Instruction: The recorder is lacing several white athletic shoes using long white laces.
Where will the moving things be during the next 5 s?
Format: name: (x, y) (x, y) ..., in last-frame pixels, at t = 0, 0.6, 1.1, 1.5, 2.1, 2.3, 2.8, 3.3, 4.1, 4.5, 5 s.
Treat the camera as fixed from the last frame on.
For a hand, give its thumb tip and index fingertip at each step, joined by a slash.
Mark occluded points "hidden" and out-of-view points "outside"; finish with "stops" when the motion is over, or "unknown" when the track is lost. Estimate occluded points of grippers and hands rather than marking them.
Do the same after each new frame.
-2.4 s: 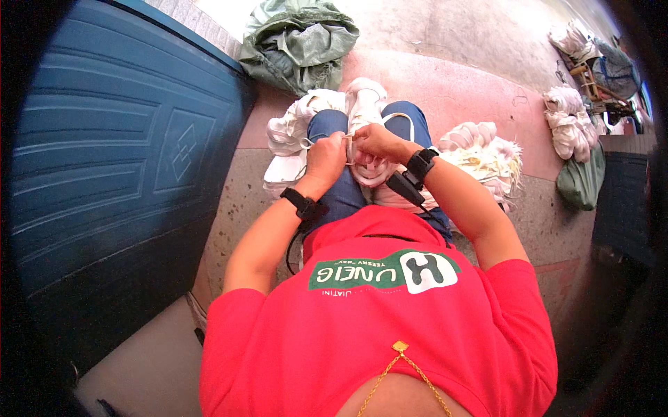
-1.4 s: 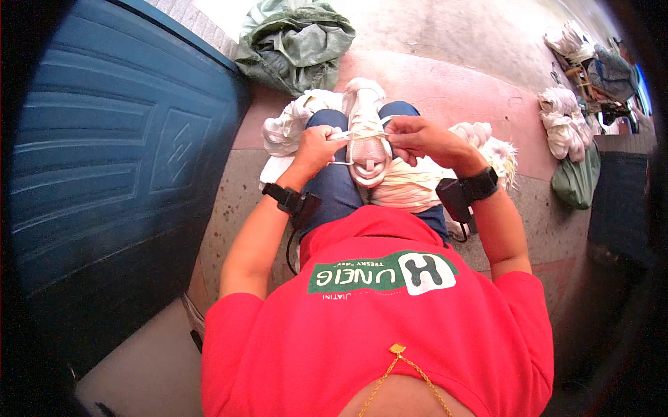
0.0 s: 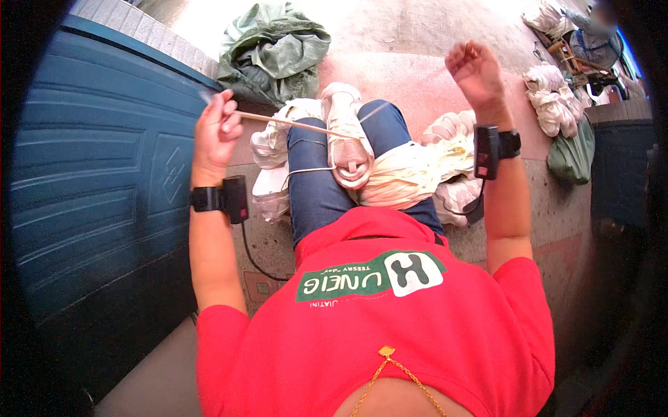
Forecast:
white shoe with pink lining: (270, 185) (270, 185) (270, 185) (270, 185) (270, 185) (270, 185) (270, 185) (270, 185) (270, 185) (283, 184) (202, 176)
long white shoelace: (347, 133) (346, 137) (344, 138) (345, 138) (345, 138) (346, 137) (344, 135) (346, 137) (331, 139) stops
left hand: (228, 97)/(238, 95) (330, 151)/(330, 160) (321, 152)/(324, 158) (319, 152)/(319, 162) (328, 150)/(326, 151) (335, 149)/(331, 150) (338, 156)/(336, 152) (338, 154)/(336, 149) (268, 147)/(267, 148) (270, 192)/(266, 197) (196, 173)/(191, 174)
right hand: (467, 45)/(460, 47) (379, 141)/(379, 144) (371, 146)/(372, 145) (374, 143)/(378, 140) (374, 144)/(377, 145) (372, 147)/(375, 145) (367, 154)/(367, 151) (367, 152)/(369, 151) (398, 104)/(402, 93) (401, 125)/(401, 114) (246, 138)/(255, 135)

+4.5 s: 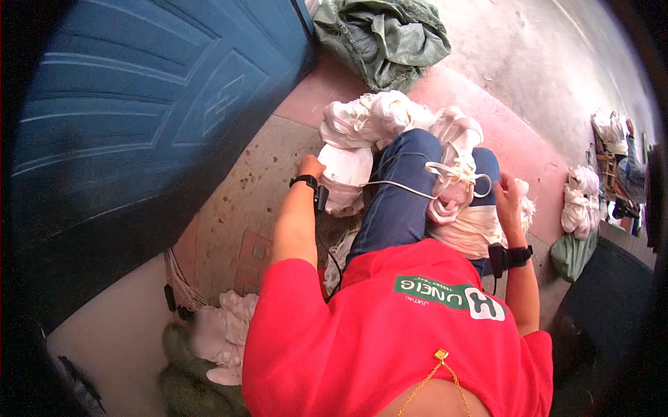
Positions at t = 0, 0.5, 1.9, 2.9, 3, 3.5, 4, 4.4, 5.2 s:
white athletic shoe: hidden (360, 113) (469, 175) (468, 168) (470, 170) (469, 171) (472, 174) (488, 180) (488, 180)
white shoe with pink lining: (344, 167) (326, 149) (428, 165) stops
long white shoelace: hidden hidden hidden hidden hidden hidden (485, 211) (480, 207) (514, 201)
left hand: (321, 166)/(313, 168) (287, 126)/(279, 124) (426, 169)/(418, 159) (432, 173)/(420, 171) (434, 176)/(425, 172) (428, 183)/(424, 171) (431, 183)/(428, 172) (467, 211)/(469, 207) (494, 211)/(489, 209)
right hand: (496, 183)/(499, 173) (407, 138)/(395, 129) (457, 200)/(445, 196) (457, 188)/(459, 177) (476, 187)/(477, 177) (493, 208)/(491, 202) (483, 224)/(485, 221) (490, 217)/(489, 213) (553, 195)/(555, 188)

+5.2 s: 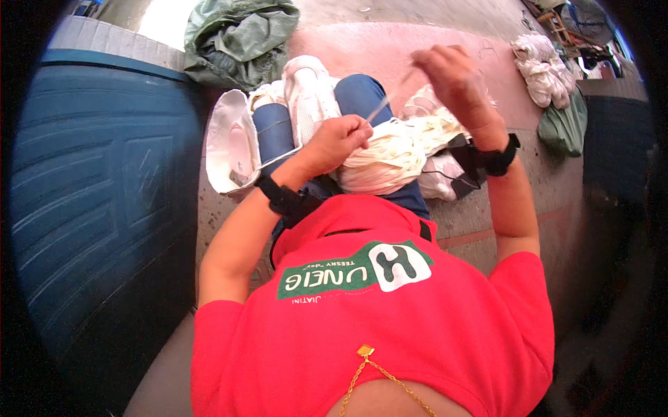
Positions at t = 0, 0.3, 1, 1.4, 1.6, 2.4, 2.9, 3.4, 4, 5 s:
white athletic shoe: (312, 106) (312, 106) (317, 112) (320, 111) (321, 113) stops
long white shoelace: (380, 107) (342, 99) (324, 92) (320, 94) (320, 95) (316, 94) (313, 92) (314, 93) (310, 89) (326, 92)
left hand: (370, 132)/(369, 133) (297, 102)/(306, 110) (310, 103)/(302, 100) (317, 98)/(306, 97) (317, 99)/(305, 97) (315, 97)/(303, 96) (306, 92)/(304, 73) (302, 93)/(306, 77) (76, 237)/(78, 232) (320, 96)/(323, 95)
right hand: (426, 68)/(419, 59) (402, 96)/(397, 90) (336, 90)/(338, 95) (335, 88)/(338, 92) (332, 90)/(336, 93) (324, 92)/(326, 101) (320, 97)/(317, 92) (323, 97)/(322, 92) (559, 100)/(556, 87) (344, 94)/(334, 93)

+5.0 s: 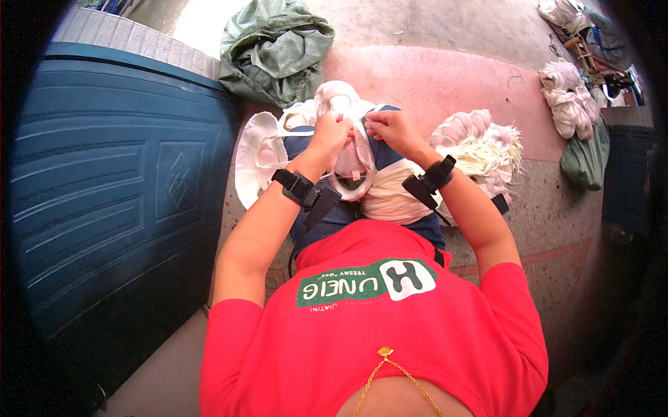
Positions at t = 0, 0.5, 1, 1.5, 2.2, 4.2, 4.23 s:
white athletic shoe: (350, 143) (350, 145) (350, 141) (349, 141) (350, 139) (341, 131) (340, 127)
long white shoelace: (356, 121) (352, 122) (345, 125) (344, 125) (342, 124) (324, 130) (323, 129)
left hand: (350, 124)/(353, 124) (350, 124)/(355, 122) (332, 128)/(334, 135) (324, 125)/(322, 130) (342, 139)/(332, 130) (357, 157)/(356, 149) (366, 164)/(368, 156)
right hand: (373, 125)/(363, 123) (368, 125)/(366, 125) (362, 129)/(370, 127) (361, 129)/(364, 128) (359, 131)/(359, 131) (372, 146)/(373, 151) (378, 139)/(376, 145)

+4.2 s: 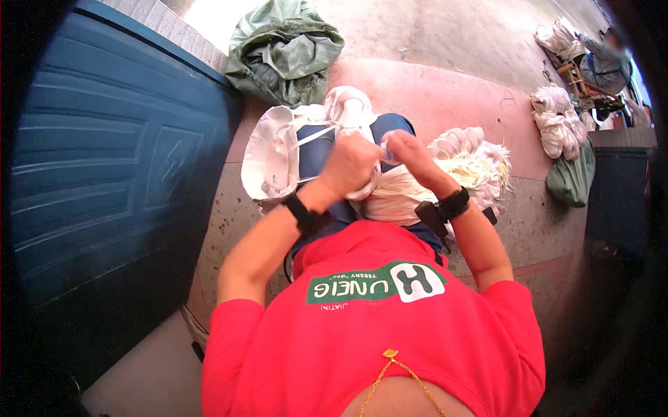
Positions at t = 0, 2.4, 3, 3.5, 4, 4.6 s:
white athletic shoe: (354, 127) (358, 146) stops
long white shoelace: (339, 126) (374, 110) (355, 123) (354, 130) (351, 129) (356, 128)
left hand: (378, 163)/(380, 156) (364, 115)/(363, 107) (218, 35)/(213, 52) (224, 118)/(227, 121) (334, 137)/(331, 141) (340, 133)/(337, 134)

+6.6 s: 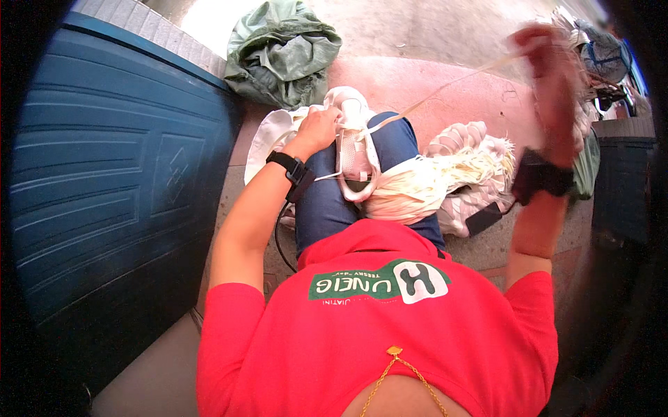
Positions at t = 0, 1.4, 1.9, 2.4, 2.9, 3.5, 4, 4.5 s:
long white shoelace: (361, 132) (362, 134) (364, 133) (364, 135) (350, 132) (331, 132) (358, 131) (354, 139)
left hand: (334, 122)/(335, 119) (355, 129)/(348, 127) (351, 117)/(352, 110) (365, 132)/(369, 126) (330, 129)/(331, 125) (316, 123)/(322, 121) (330, 127)/(337, 121) (342, 138)/(333, 139)
right hand: (540, 40)/(526, 41) (372, 149)/(382, 158) (349, 166)/(364, 166) (351, 179)/(364, 176) (370, 141)/(370, 138) (339, 145)/(341, 144) unknown

